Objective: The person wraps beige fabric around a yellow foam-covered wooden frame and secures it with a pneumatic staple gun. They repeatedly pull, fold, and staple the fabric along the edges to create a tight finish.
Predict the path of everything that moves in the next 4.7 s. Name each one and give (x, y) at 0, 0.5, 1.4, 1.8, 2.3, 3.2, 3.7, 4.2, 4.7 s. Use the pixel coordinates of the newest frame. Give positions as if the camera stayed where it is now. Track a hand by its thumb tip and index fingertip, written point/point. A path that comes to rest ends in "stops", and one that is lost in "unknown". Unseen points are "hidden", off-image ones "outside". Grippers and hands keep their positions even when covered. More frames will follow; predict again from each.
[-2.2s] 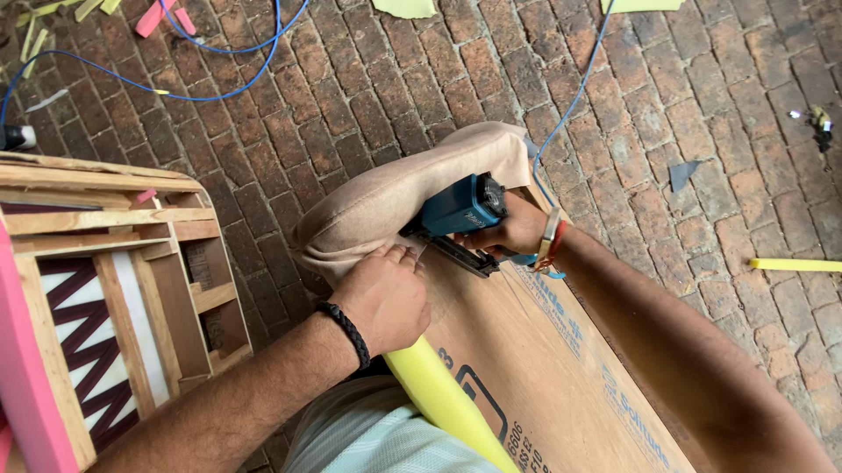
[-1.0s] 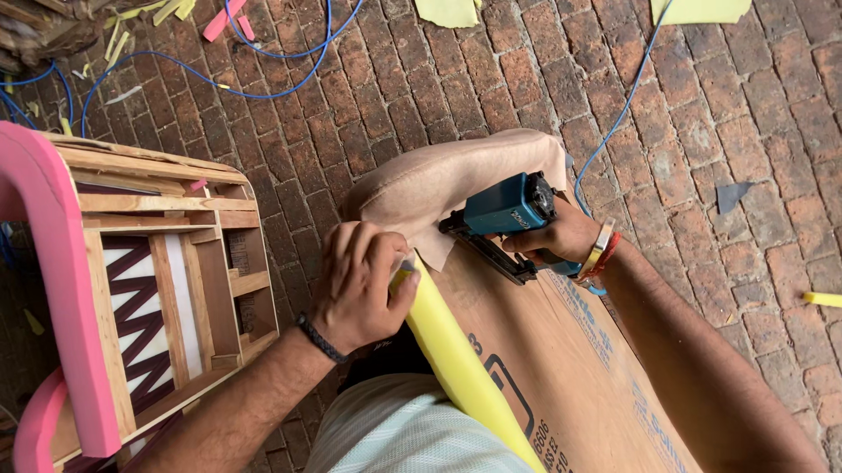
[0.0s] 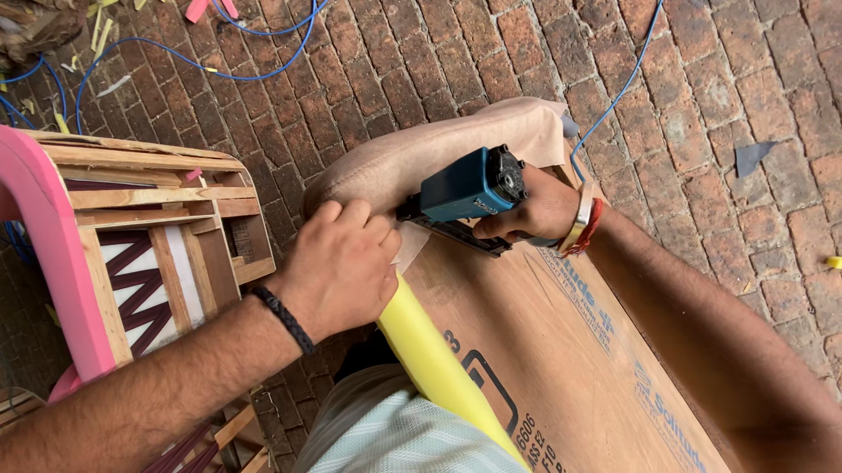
blue pneumatic staple gun: (467, 194) (461, 201) (486, 207) (504, 208) (517, 190) (580, 243) (612, 292) (611, 271) (619, 268)
beige fabric cover: (421, 160) (414, 159) (419, 160) (418, 163) (401, 162) (493, 110) (543, 152) (541, 138) (538, 129)
wooden frame with yellow foam edge: (539, 348) (539, 348) (539, 348) (531, 372) (518, 362) (581, 391) outside outside outside
left hand: (391, 268)/(373, 251) (387, 270)/(381, 250) (380, 272)/(386, 260) (359, 224)/(367, 217) (355, 217)/(370, 226) (453, 162)/(482, 156) (502, 153)/(538, 162) (474, 155)/(506, 156) (484, 162)/(488, 138)
right hand: (479, 236)/(479, 219) (470, 243)/(461, 227) (488, 253)/(475, 234) (504, 254)/(491, 215) (514, 231)/(500, 216) (577, 282)/(594, 222) (598, 320)/(649, 272) (616, 289)/(666, 250) (637, 298)/(677, 256)

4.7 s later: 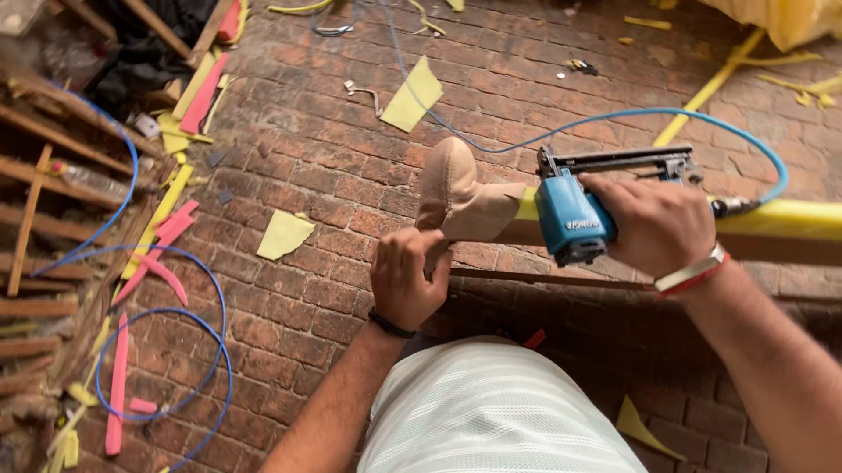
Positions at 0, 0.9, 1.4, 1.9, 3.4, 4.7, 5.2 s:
blue pneumatic staple gun: (575, 213) (591, 319) (571, 275) (548, 241) (476, 278) (686, 115) (561, 9)
beige fabric cover: (458, 197) (468, 229) (462, 201) (461, 175) (474, 187) (452, 149) (444, 132)
wooden frame with yellow foam edge: (743, 236) (702, 244) (702, 244) (702, 244) (702, 244) (802, 213) (629, 149)
left hand: (447, 247)/(438, 229) (380, 286)/(400, 294) (421, 247)/(425, 224) (451, 195)/(457, 202) (466, 237)/(469, 238) (463, 171)/(455, 175) (456, 172)/(450, 164)
right hand: (602, 215)/(586, 176) (565, 325)/(542, 306) (535, 281)/(550, 275) (520, 252)/(531, 255) (461, 287)/(477, 264) (684, 102)/(634, 106) outside/(517, 27)

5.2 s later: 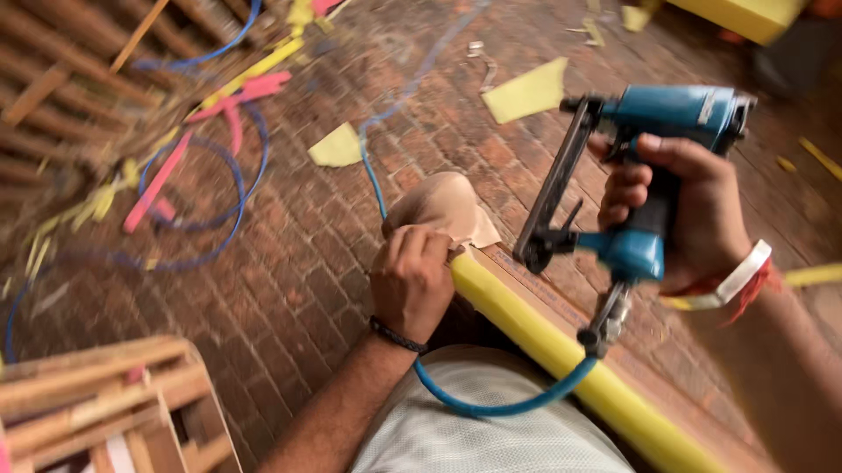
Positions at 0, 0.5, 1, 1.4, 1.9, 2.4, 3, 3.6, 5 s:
blue pneumatic staple gun: (647, 164) (529, 201) (570, 184) (648, 150) (695, 448) (499, 392) (485, 376) (440, 379) (419, 368)
beige fabric cover: (441, 210) (437, 194) (438, 198) (430, 207) (437, 252) (428, 276) (388, 303) (408, 307) (416, 312)
wooden frame with yellow foam edge: (585, 355) (576, 328) (555, 308) (568, 329) (556, 381) (591, 461) stops
left hand: (447, 241)/(444, 231) (438, 233)/(431, 243) (453, 262)/(447, 268) (466, 267)/(456, 269) (456, 339)/(468, 320) (453, 286)/(474, 308) (447, 331)/(475, 337) (465, 312)/(488, 325) (417, 293)/(476, 315)
right hand: (645, 146)/(596, 148) (531, 193)/(497, 194) (568, 176)/(534, 176) (650, 156)/(613, 148) (634, 462)/(665, 433) (467, 359)/(476, 364) (463, 326)/(472, 338) (415, 358)/(431, 367) (391, 353)/(411, 358)

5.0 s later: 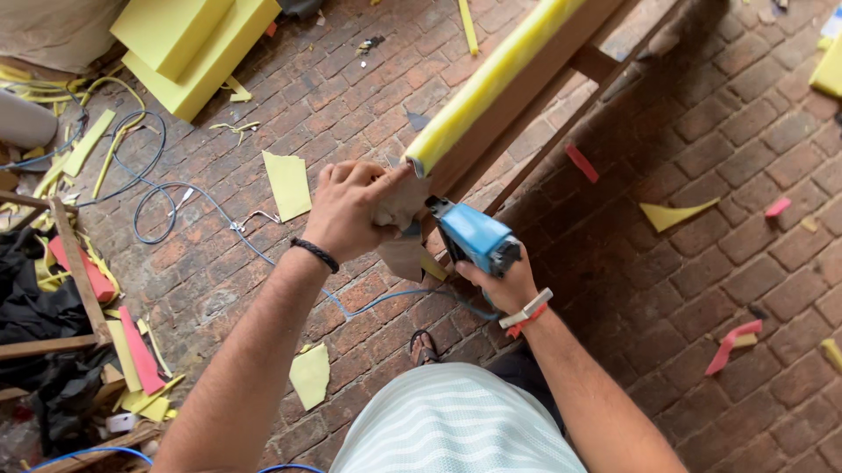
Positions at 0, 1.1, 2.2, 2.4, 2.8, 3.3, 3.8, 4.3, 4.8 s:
blue pneumatic staple gun: (474, 236) (533, 174) (508, 102) (499, 101) outside outside (353, 166) (347, 187) (343, 190)
beige fabric cover: (404, 217) (383, 203) (398, 221) (394, 218) (392, 215) (357, 170) (344, 220) (340, 230) (340, 230)
wooden frame with yellow foam edge: (526, 89) (526, 89) (526, 89) (526, 89) (526, 89) (471, 56) (458, 106) (454, 111) (454, 112)
left hand: (397, 231)/(411, 165) (393, 203)/(352, 151) (395, 176)/(410, 187) (381, 173)/(397, 183) (316, 188)/(331, 180) (359, 169)/(321, 174) (368, 220)/(316, 241) (370, 232)/(322, 244) (369, 231)/(321, 243)
right hand: (459, 264)/(465, 246) (520, 196)/(495, 170) (514, 126)/(470, 107) (503, 125)/(464, 117) outside (347, 23)/(349, 13) (375, 155)/(350, 172) (372, 174)/(353, 192) (366, 176)/(357, 188)

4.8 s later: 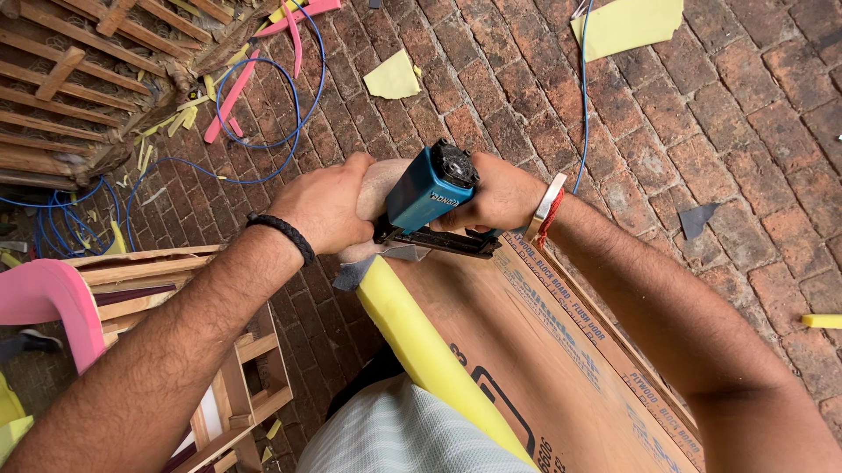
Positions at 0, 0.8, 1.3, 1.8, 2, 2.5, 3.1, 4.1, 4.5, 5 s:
blue pneumatic staple gun: (432, 197) (493, 231) (501, 229) (503, 230) (513, 237) (517, 218) (513, 115) (562, 304) (553, 298) (552, 296)
beige fabric cover: (382, 191) (413, 201) (399, 202) (386, 200) (401, 195) (387, 202) (386, 240) (376, 245) (368, 251) (366, 250)
wooden frame with yellow foam edge: (520, 361) (514, 361) (514, 361) (514, 361) (514, 361) (509, 351) (444, 402) outside stops
left hand: (363, 232)/(366, 168) (382, 224)/(346, 149) (382, 267)/(369, 264) (372, 274)/(371, 260) (391, 267)/(384, 240) (339, 244)/(337, 180) (366, 278)/(363, 186) (335, 282)/(316, 273) (325, 265)/(327, 245) (326, 253)/(324, 255)
right hand: (441, 231)/(439, 212) (487, 261)/(495, 257) (490, 254)/(495, 247) (495, 257)/(496, 250) (501, 262)/(504, 256) (511, 256)/(513, 230) (469, 157)/(505, 123) (518, 265)/(584, 235) (515, 251)/(577, 226) (518, 245)/(577, 221)

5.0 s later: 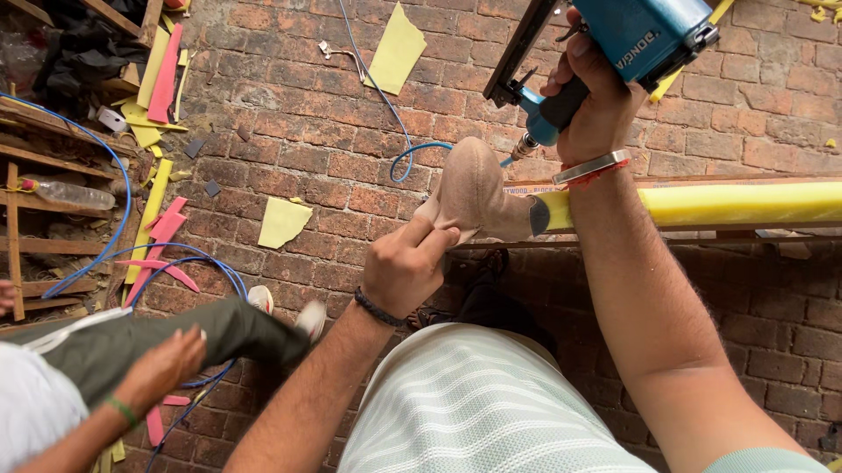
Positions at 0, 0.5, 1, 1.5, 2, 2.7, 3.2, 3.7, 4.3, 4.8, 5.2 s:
blue pneumatic staple gun: (612, 53) (586, 48) (568, 52) (525, 34) (566, 38) (643, 163) (623, 118) (553, 110) (394, 59) (317, 130) (331, 121)
beige fabric cover: (474, 194) (464, 196) (462, 197) (460, 187) (461, 217) (461, 217) (461, 217) (461, 217) (461, 217) (440, 209) (447, 222)
wooden frame with yellow foam edge: (710, 210) (710, 210) (710, 210) (710, 210) (710, 210) (710, 210) (710, 210) (710, 210) (710, 210) (577, 140) (575, 178)
left hand: (446, 237)/(449, 235) (455, 250)/(453, 250) (424, 258)/(416, 248) (456, 246)/(423, 198) (425, 250)/(430, 221) (391, 198)/(402, 181) (462, 148)/(466, 122) (502, 138)/(467, 161) (377, 87)/(372, 114) (331, 102)/(330, 104) (307, 107)/(308, 111)
right hand: (574, 44)/(576, 18) (551, 49)/(553, 25) (536, 50)/(539, 29) (503, 64)/(509, 42) (534, 64)/(544, 36) (667, 150)/(666, 120) (660, 103)/(622, 105) (562, 94)/(556, 98) (470, 144)/(497, 131) (473, 205)/(506, 201) (473, 220)/(507, 218)

